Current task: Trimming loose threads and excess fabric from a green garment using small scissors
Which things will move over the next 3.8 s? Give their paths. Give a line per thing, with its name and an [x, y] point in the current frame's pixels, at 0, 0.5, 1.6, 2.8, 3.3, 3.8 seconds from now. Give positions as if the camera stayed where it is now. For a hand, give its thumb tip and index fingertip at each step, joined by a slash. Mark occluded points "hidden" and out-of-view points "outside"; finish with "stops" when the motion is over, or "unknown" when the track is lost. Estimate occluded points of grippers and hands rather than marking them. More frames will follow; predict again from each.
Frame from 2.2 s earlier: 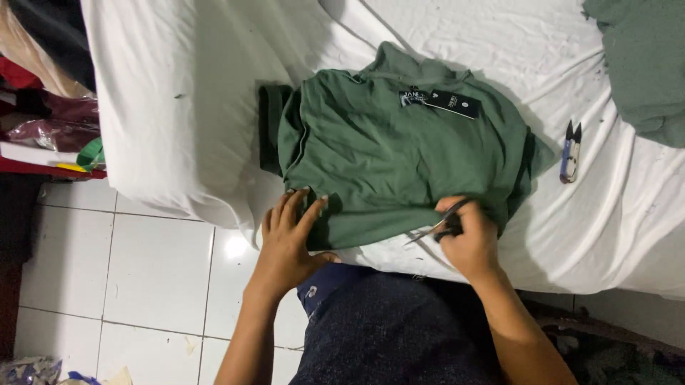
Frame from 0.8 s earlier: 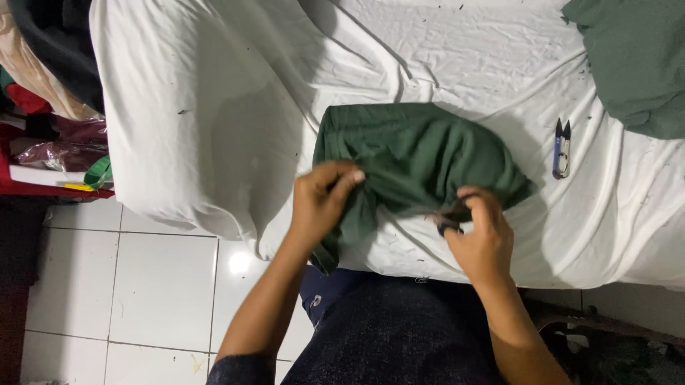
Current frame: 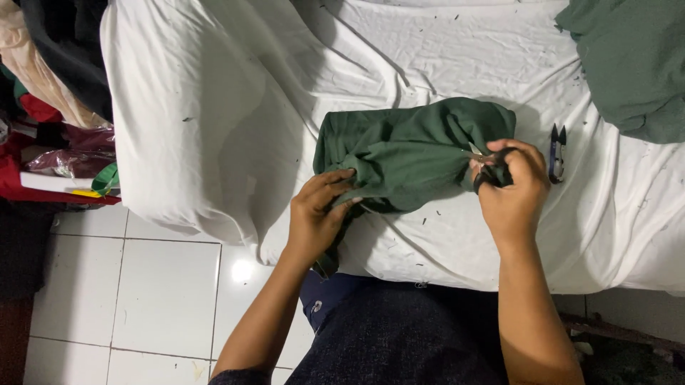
green shirt: [412, 158] [412, 163] [419, 186] [435, 144] [425, 175] [426, 202]
black-handled scissors: [485, 164] [412, 209] [501, 206] [620, 117] [418, 180] [471, 252]
left hand: [360, 195]/[354, 189] [365, 211]/[371, 207] [346, 168]/[356, 159] [354, 101]/[362, 53] [390, 188]/[390, 141] [397, 265]/[397, 256]
right hand: [479, 162]/[489, 168] [401, 201]/[413, 194] [446, 220]/[497, 190] [517, 127]/[555, 105] [425, 178]/[435, 162] [449, 252]/[468, 244]

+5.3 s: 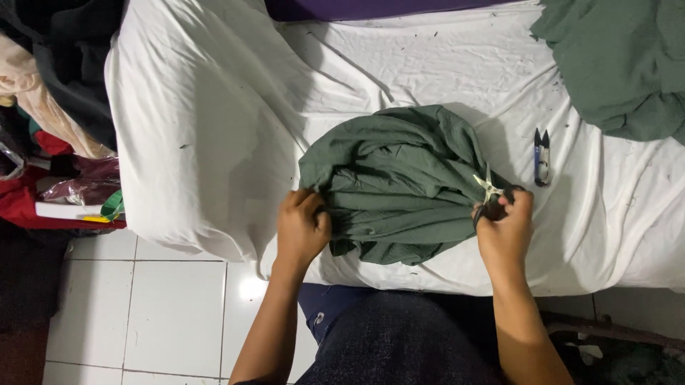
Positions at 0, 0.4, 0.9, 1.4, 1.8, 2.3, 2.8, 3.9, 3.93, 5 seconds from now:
green shirt: [396, 184] [400, 182] [389, 193] [405, 183] [386, 161] [380, 142] [400, 141] [402, 148] [402, 149] [406, 159]
black-handled scissors: [490, 192] [418, 180] [489, 157] [524, 122] [441, 184] [521, 127] [452, 154] [427, 168] [428, 168] [452, 199]
left hand: [322, 213]/[324, 211] [366, 199]/[372, 176] [394, 208]/[376, 163] [345, 90]/[345, 118] [274, 54]/[289, 59] [217, 91]/[224, 94] [368, 187]/[359, 155] [380, 200]/[377, 192] [380, 200]/[375, 194] [408, 219]/[394, 204]
right hand: [474, 208]/[503, 194] [426, 178]/[441, 161] [439, 169]/[461, 152] [491, 118]/[539, 116] [443, 199]/[461, 174] [506, 114]/[539, 112] [437, 164]/[463, 138] [411, 170]/[432, 160] [415, 171]/[437, 160] [432, 198]/[456, 193]

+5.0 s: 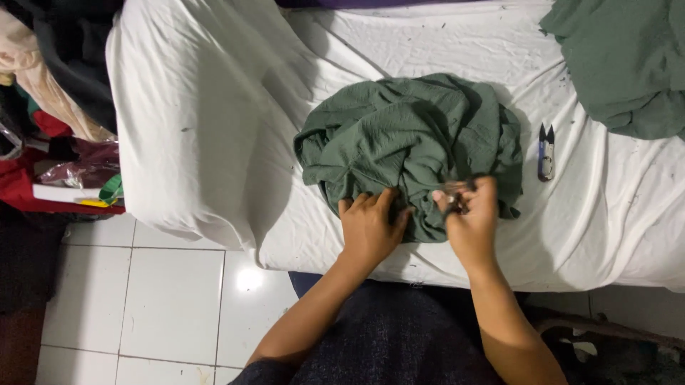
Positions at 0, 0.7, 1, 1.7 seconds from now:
green shirt: [409, 152] [409, 160] [410, 156] [430, 174]
black-handled scissors: [454, 194] [482, 199] [487, 198] [636, 243]
left hand: [409, 213]/[394, 197] [376, 211]/[369, 204] [417, 214]/[415, 211] [379, 184]/[348, 147]
right hand: [433, 192]/[458, 188] [447, 196]/[462, 191] [449, 197]/[475, 194] [607, 221]/[617, 238]

